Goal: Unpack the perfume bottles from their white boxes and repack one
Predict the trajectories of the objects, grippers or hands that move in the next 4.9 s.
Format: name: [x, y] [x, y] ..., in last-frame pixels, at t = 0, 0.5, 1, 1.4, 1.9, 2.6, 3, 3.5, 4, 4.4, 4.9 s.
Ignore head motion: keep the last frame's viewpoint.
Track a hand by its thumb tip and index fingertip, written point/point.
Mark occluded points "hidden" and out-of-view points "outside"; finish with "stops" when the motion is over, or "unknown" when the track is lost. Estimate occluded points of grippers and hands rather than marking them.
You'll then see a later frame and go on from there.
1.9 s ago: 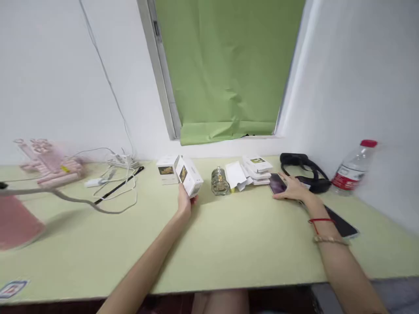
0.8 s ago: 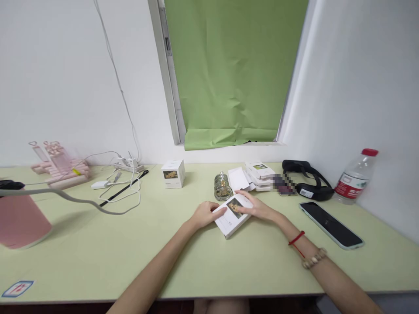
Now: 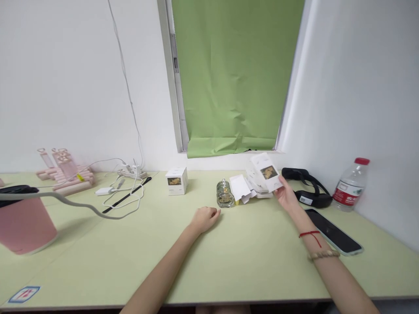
round glass perfume bottle: [225, 197] [225, 197] [225, 197] [225, 197] [225, 197] [225, 197] [225, 197] [225, 197] [228, 192] [231, 188] [228, 185]
left hand: [220, 210]/[215, 221] [219, 210]/[214, 221] [221, 213]/[216, 222] [224, 214]/[218, 223] [224, 214]/[218, 223] [223, 215]/[217, 223] [223, 214]/[218, 223] [228, 213]/[227, 202] [234, 198]/[222, 180] [234, 194]/[224, 179] [216, 184]/[213, 178]
right hand: [279, 177]/[273, 176] [276, 165]/[273, 170] [263, 167]/[271, 166] [257, 173]/[263, 168] [255, 181]/[267, 165] [257, 180]/[268, 166] [261, 179]/[272, 169] [260, 168]/[271, 168] [271, 161]/[278, 156] [282, 159]/[286, 156] [282, 158]/[285, 155]

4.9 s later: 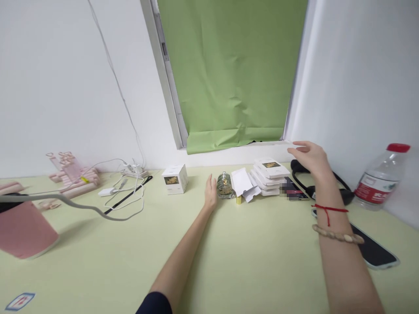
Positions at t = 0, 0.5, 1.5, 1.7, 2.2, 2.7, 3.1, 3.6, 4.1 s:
white perfume box with yellow picture: [174, 180] [174, 180] [202, 199] [219, 206] [222, 209] [225, 210] [232, 210] stops
left hand: [215, 182]/[212, 175] [180, 187]/[156, 185] [205, 215]/[200, 200] [223, 224]/[213, 205] [228, 220]/[217, 198] [219, 214]/[218, 201] [222, 221]/[224, 209] [221, 220]/[224, 199] [222, 223]/[227, 202]
right hand: [290, 151]/[293, 146] [304, 144]/[304, 138] [288, 143]/[286, 139] [270, 144]/[267, 142] [224, 200]/[226, 201] [227, 204]/[222, 196] [238, 194]/[233, 198] [252, 184]/[239, 187] [235, 191]/[227, 192]

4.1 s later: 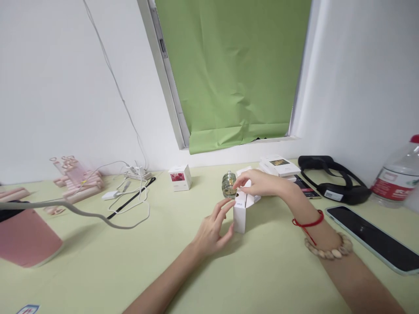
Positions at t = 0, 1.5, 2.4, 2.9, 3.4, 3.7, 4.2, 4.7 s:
white perfume box with yellow picture: [241, 212] [242, 213] [242, 215] [234, 222] [237, 225] stops
gold spray nozzle: hidden hidden hidden [239, 206] [246, 196] [249, 190] [257, 204] hidden
gold perfume cap: hidden hidden hidden hidden hidden [238, 214] [238, 214] [246, 200]
left hand: [231, 225]/[235, 203] [234, 227]/[236, 210] [243, 229]/[232, 198] [233, 240]/[230, 199] [227, 230]/[229, 202] [227, 225]/[229, 207] [234, 239]/[245, 219] [235, 228]/[242, 215]
right hand: [243, 191]/[234, 192] [243, 185]/[253, 193] [241, 205]/[243, 206] [244, 217]/[241, 216] unknown

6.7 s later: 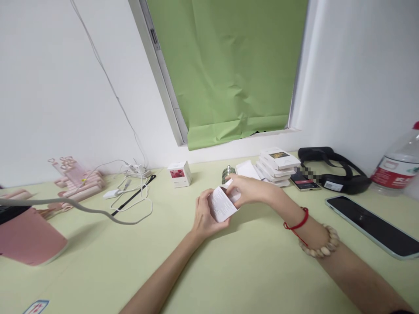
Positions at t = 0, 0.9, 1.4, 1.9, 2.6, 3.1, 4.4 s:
white perfume box with yellow picture: [221, 204] [220, 206] [219, 203] [211, 202] [203, 198] [204, 198] [210, 194]
round glass perfume bottle: hidden hidden hidden [230, 199] [232, 197] [233, 192] hidden
left hand: [226, 216]/[214, 192] [226, 215]/[217, 193] [226, 211]/[216, 192] [215, 210]/[216, 190] [206, 205]/[209, 184] [205, 206]/[210, 184] [216, 201]/[203, 182]

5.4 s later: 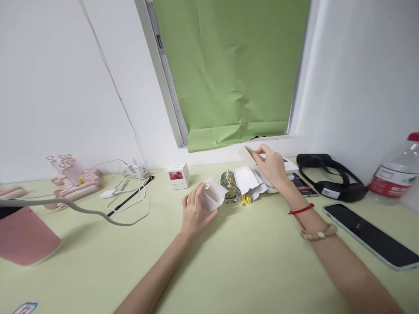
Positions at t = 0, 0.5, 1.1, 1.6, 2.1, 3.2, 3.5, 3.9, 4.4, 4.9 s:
white perfume box with yellow picture: [211, 195] [212, 195] [212, 196] [212, 195] [217, 199] [277, 155] [277, 158] [278, 156] [275, 156] [273, 157]
white cardboard insert: [252, 158] [239, 174] [239, 174] [242, 173] stops
left hand: [213, 206]/[205, 185] [213, 207]/[206, 185] [213, 207]/[206, 185] [213, 207]/[205, 185] [219, 210]/[209, 187] [216, 213]/[220, 202] stops
right hand: [256, 153]/[255, 155] [246, 180]/[244, 179] [246, 184]/[234, 181] [246, 184]/[243, 183] [219, 197]/[216, 172] [284, 157]/[276, 151] [278, 165]/[276, 156] [287, 147]/[288, 156] [280, 154]/[279, 162] unknown

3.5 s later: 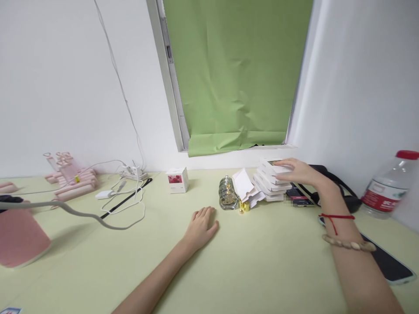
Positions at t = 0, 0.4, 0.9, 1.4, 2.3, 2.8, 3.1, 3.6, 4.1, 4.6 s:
right hand: [277, 174]/[274, 165] [285, 157]/[286, 165] [279, 164]/[278, 171] unknown

